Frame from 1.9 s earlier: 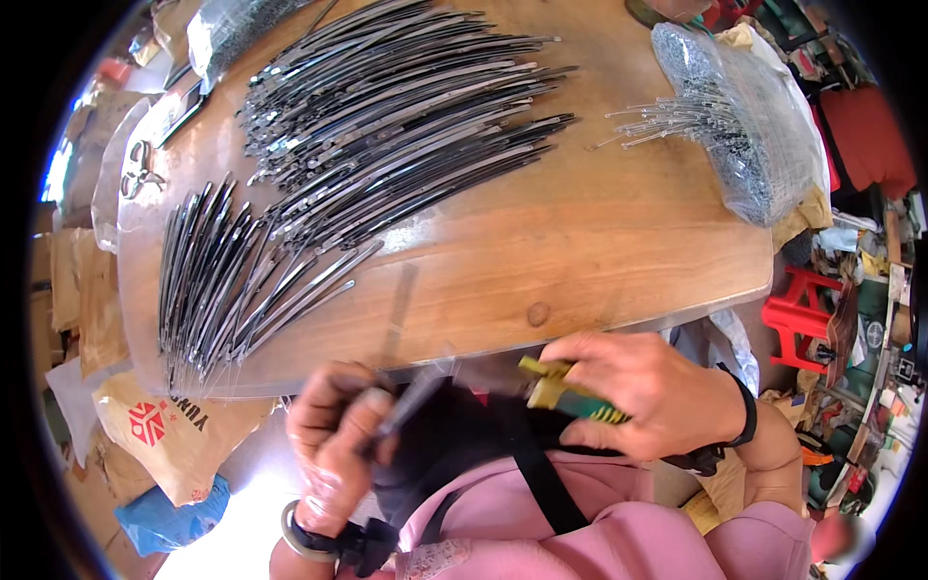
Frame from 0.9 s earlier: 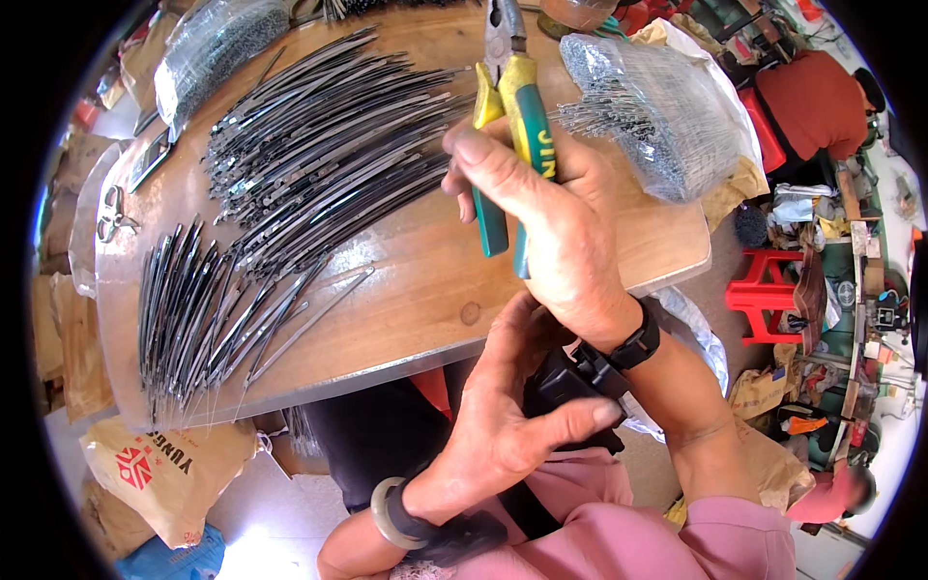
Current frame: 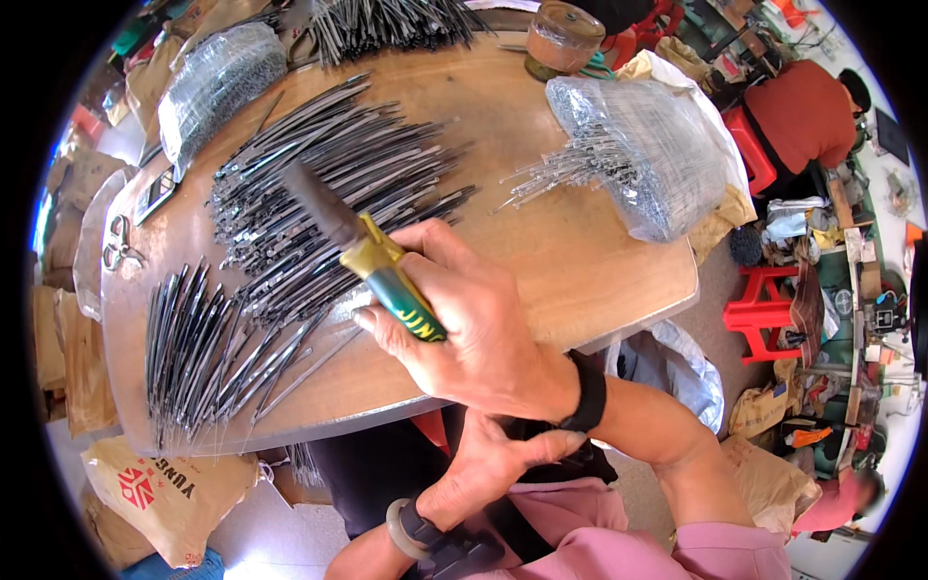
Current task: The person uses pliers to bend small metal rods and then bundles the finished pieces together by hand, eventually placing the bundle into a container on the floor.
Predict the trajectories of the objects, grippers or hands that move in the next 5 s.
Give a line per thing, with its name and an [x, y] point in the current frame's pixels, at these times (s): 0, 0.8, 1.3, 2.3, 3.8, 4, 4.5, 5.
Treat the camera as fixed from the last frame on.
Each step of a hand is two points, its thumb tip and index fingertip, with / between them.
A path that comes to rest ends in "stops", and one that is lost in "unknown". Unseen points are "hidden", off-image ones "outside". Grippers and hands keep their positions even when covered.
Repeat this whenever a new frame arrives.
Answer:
yellow and green pliers: [362, 249] [457, 451] [414, 461] [513, 191] [598, 268] [583, 271] [600, 273] [660, 259]
hinged metal rib: hidden hidden hidden hidden hidden [321, 254] [340, 242] [412, 328]
thin looped wire: hidden hidden hidden hidden [497, 362] [483, 366] [510, 377] [517, 386]
left hand: [577, 448]/[555, 373] [274, 294]/[295, 264] [253, 292]/[274, 259] [298, 321]/[292, 290] [249, 303]/[242, 273] [268, 313]/[264, 299] [292, 320]/[300, 328] [410, 449]/[433, 402]
right hand: [371, 314]/[377, 287] [422, 531]/[409, 484] [412, 525]/[418, 470] [569, 208]/[565, 192] [584, 309]/[573, 305] [564, 318]/[557, 311] [602, 310]/[586, 304] [645, 321]/[624, 309]

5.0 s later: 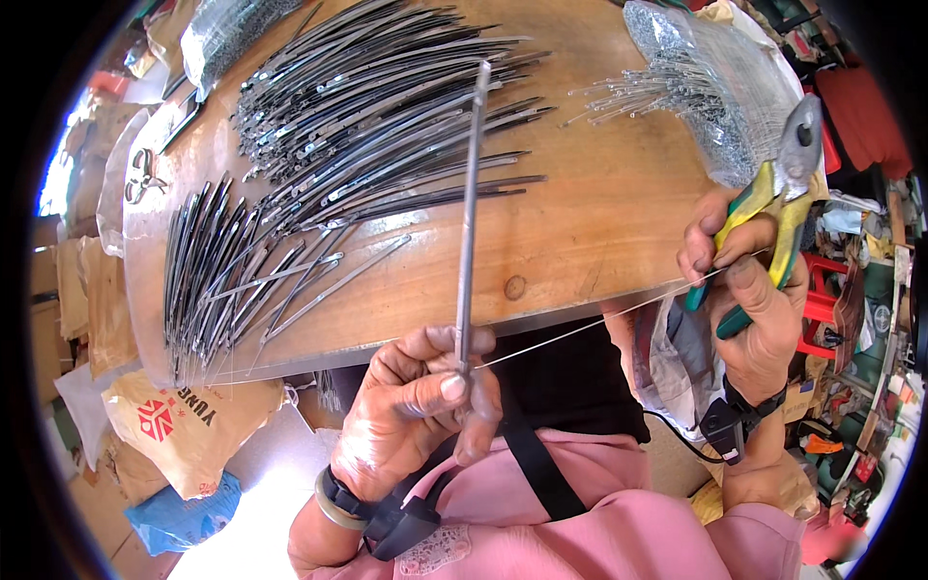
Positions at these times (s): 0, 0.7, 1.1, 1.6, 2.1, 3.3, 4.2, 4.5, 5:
yellow and green pliers: [768, 206] [748, 206] [562, 266] [519, 313] [585, 352] [444, 329] [670, 211] [706, 122] [564, 125]
hinged metal rib: [468, 239] [401, 265] [486, 268] [481, 249] [479, 291] [296, 285] [373, 262] stops
thin looped wire: [587, 325] [567, 326] [527, 343] [502, 366] hidden hidden hidden hidden hidden
left hand: [451, 388]/[484, 332] [468, 380]/[458, 361] [474, 387]/[473, 371] [454, 397]/[463, 365] [477, 348]/[492, 354] [328, 286]/[340, 292] [305, 353]/[232, 282] [328, 243]/[330, 208] [325, 223]/[326, 201]
right hand: [746, 273]/[720, 255] [677, 297]/[676, 277] [596, 321]/[593, 296] [601, 340]/[578, 311] [592, 354]/[604, 326] [453, 394]/[440, 351] [622, 270]/[627, 258] [658, 179]/[658, 162] [628, 150]/[627, 136]

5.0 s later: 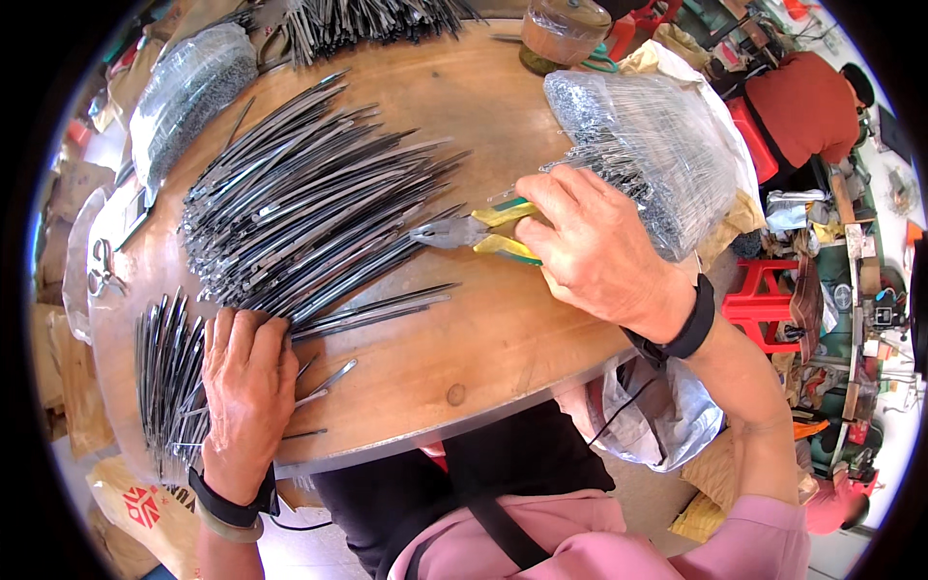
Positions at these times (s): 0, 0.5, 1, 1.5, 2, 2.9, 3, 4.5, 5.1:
yellow and green pliers: [486, 232] [699, 190] [703, 309] [472, 402] [456, 437] [503, 446] [500, 447] [691, 218] [629, 321]
hinged metal rib: hidden [412, 371] [313, 433] [343, 405] [399, 484] [499, 477] [496, 475] hidden hidden
thin looped wire: hidden hidden [526, 430] [461, 457] [421, 506] hidden hidden hidden hidden
left hand: [278, 345]/[276, 326] [342, 441]/[339, 436] [430, 486]/[422, 467] [440, 487]/[437, 489] [419, 478]/[427, 434] [427, 465]/[410, 460] [425, 464]/[407, 459] [245, 340]/[246, 321] [356, 488]/[348, 398]
right hand: [550, 247]/[548, 235] [693, 231]/[711, 209] [671, 377]/[654, 347] [544, 422]/[526, 396] [532, 442]/[509, 423] [525, 485]/[514, 451] [525, 483]/[517, 451] [651, 266]/[646, 238] [658, 354]/[640, 351]

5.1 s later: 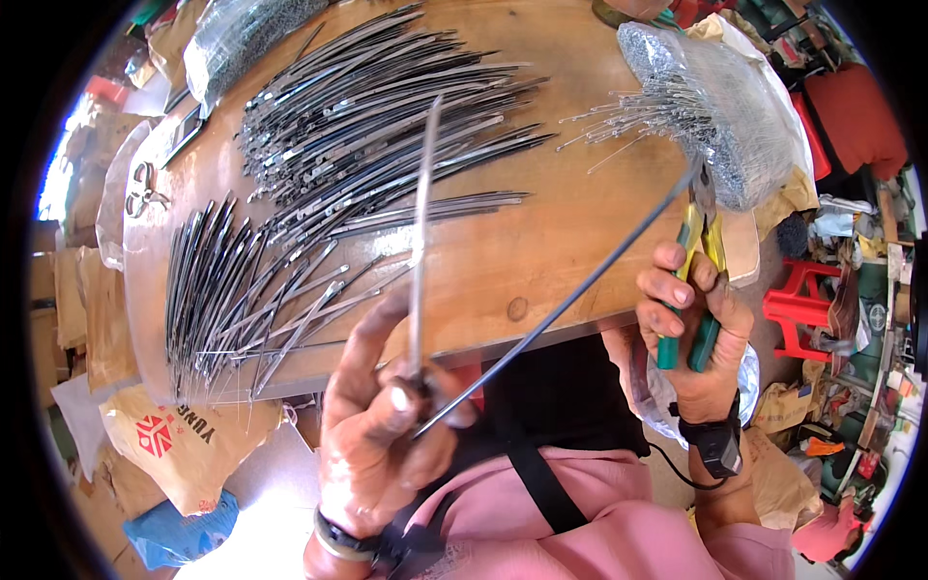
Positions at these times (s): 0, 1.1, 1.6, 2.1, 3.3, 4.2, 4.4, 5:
yellow and green pliers: [699, 249] [575, 317] [532, 338] [506, 380] [486, 405] [490, 248] [557, 242] [547, 295]
hinged metal rib: [422, 261] [462, 286] [448, 376] [492, 304] [498, 434] [273, 317] hidden hidden
thin looped wire: hidden [538, 370] [483, 416] [478, 468] hidden hidden hidden hidden
few loose metal ribs: hidden hidden hidden hidden [413, 217] [413, 217] [413, 217] [370, 207]
left hand: [401, 390]/[401, 302] [495, 422]/[496, 418] [469, 417]/[490, 380] [502, 404]/[506, 387] [418, 415]/[398, 413] [236, 364]/[223, 358] [294, 373]/[230, 316] [258, 340]/[243, 315]
right hand: [726, 285]/[707, 283] [610, 348]/[608, 320] [597, 363]/[579, 335] [569, 381]/[565, 354] [531, 445]/[525, 405] [543, 301]/[541, 252] [600, 279]/[604, 239] [385, 199]/[367, 180]

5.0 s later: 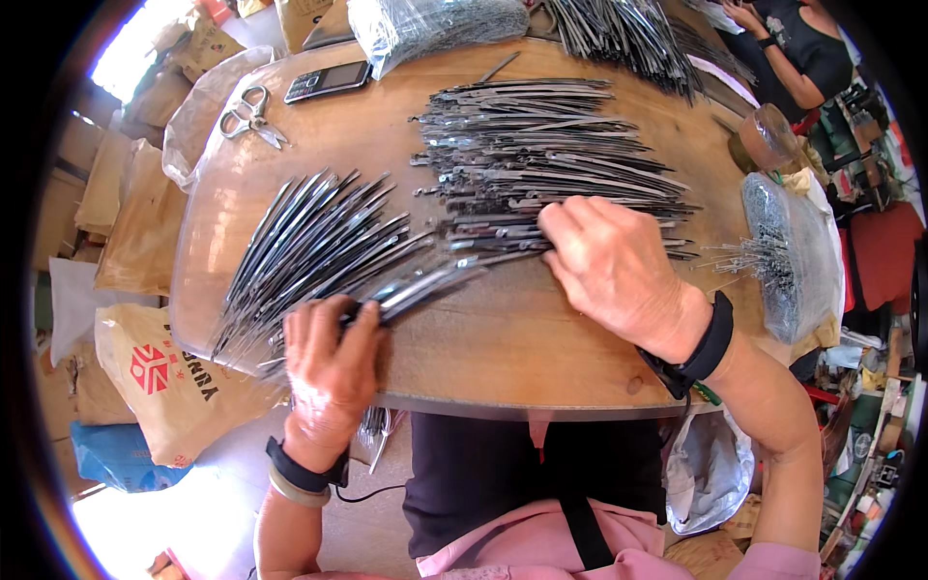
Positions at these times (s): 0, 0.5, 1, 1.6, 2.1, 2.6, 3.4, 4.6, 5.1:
bundle of metal ribs with wires: [319, 264] [308, 264] [326, 304] [330, 352] [346, 480] [326, 280] [345, 285] [440, 485] [418, 473]
small bunch of metal ribs with wires: hidden hidden hidden hidden hidden hidden hidden [472, 439] [583, 447]
few loose metal ribs: [529, 252] hidden hidden hidden [595, 283] stops
left hand: [364, 335]/[364, 304] [360, 349]/[333, 303] [386, 398]/[376, 372] [355, 432]/[344, 420] [393, 526]/[319, 446] [441, 371]/[355, 260] [434, 321]/[389, 276] [464, 536]/[464, 490] [439, 528]/[433, 479]
right hand: [561, 256]/[562, 236] [311, 254]/[294, 165] [263, 290]/[253, 222] [377, 367]/[313, 317] [377, 472]/[335, 453] [373, 373]/[351, 255] [412, 385]/[383, 259] [502, 347]/[484, 363] [538, 377]/[521, 388]

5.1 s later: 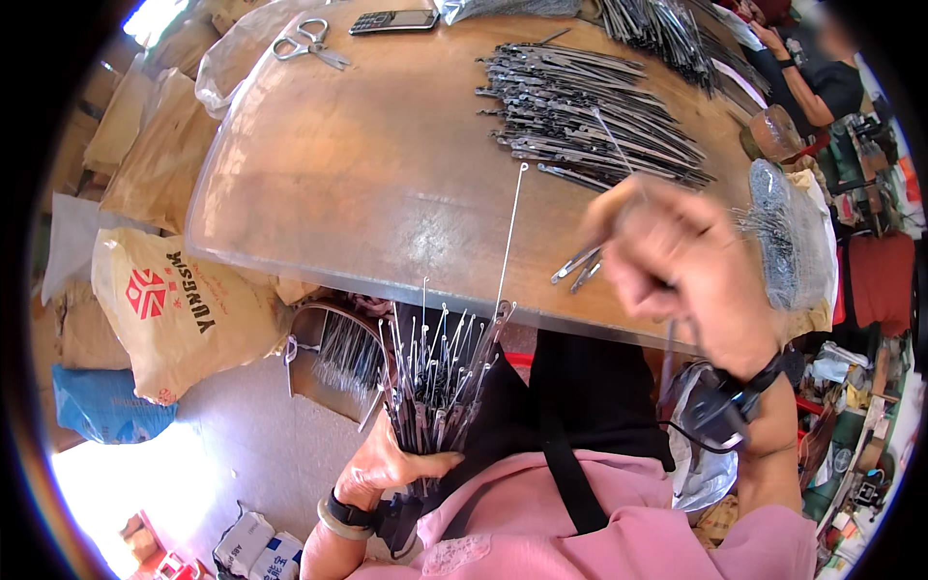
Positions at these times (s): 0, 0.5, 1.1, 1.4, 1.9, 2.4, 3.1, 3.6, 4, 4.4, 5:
bundle of metal ribs with wires: [432, 406] [434, 420] [459, 440] [452, 438] [460, 437] [459, 430] [441, 390] [447, 406] [457, 418] [444, 405] [332, 310]
small bunch of metal ribs with wires: [660, 290] [753, 214] [562, 297] [606, 224] [661, 243] [697, 188] [621, 389] [668, 275] [558, 348] [648, 209] [577, 382]
left hand: [454, 463]/[452, 407] [458, 478]/[464, 422] [473, 507]/[492, 436] [474, 499]/[493, 429] [484, 495]/[501, 429] [481, 495]/[490, 422] [481, 455]/[473, 381] [480, 481]/[486, 408] [485, 486]/[494, 427] [481, 469]/[484, 417] [415, 399]/[399, 276]
right hand: [627, 212]/[602, 241] [804, 98]/[767, 129] [479, 358]/[483, 329] [501, 213]/[502, 219] [580, 97]/[562, 97] [685, 4]/[676, 15] [509, 284]/[509, 274] [588, 114]/[578, 157] [448, 269]/[476, 278] [600, 11]/[597, 38] [429, 203]/[445, 245]

